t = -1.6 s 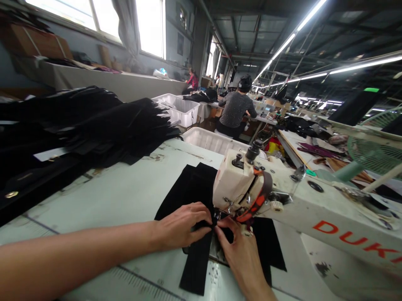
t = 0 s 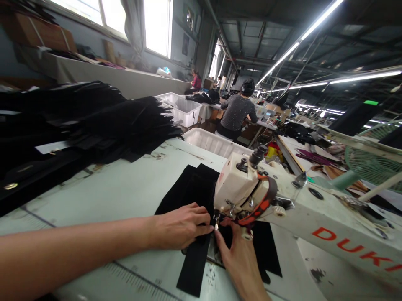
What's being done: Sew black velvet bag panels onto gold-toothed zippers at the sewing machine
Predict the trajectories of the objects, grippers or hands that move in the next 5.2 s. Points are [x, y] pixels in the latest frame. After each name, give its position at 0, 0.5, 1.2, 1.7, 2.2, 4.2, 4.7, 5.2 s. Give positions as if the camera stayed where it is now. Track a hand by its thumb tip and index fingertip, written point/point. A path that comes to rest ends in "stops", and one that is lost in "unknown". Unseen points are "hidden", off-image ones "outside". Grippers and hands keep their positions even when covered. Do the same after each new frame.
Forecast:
black velvet bag panels with gold zipper: [205, 216] [203, 216] [203, 216] [206, 215] [206, 211] [139, 218] [148, 211] [128, 258]
left hand: [200, 234]/[213, 234] [200, 235]/[212, 236] [202, 236]/[212, 235] [206, 235]/[214, 233] [206, 229]/[217, 228] [120, 284]/[147, 212] [112, 294]/[153, 213] [119, 262]/[135, 234]
right hand: [219, 230]/[222, 222] [221, 225]/[222, 217] [228, 241]/[214, 227] [222, 230]/[213, 223] [225, 229]/[215, 221] unknown

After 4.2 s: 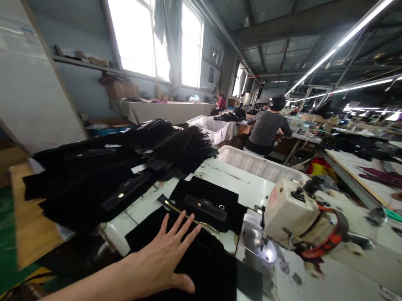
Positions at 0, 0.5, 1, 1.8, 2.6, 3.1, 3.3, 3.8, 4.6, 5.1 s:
black velvet bag panels with gold zipper: [198, 229] [203, 224] [194, 264] [195, 284] outside outside outside outside outside outside
left hand: [191, 287]/[202, 225] [186, 293]/[206, 226] [188, 266]/[197, 243] [179, 281]/[199, 254] outside outside outside outside outside outside

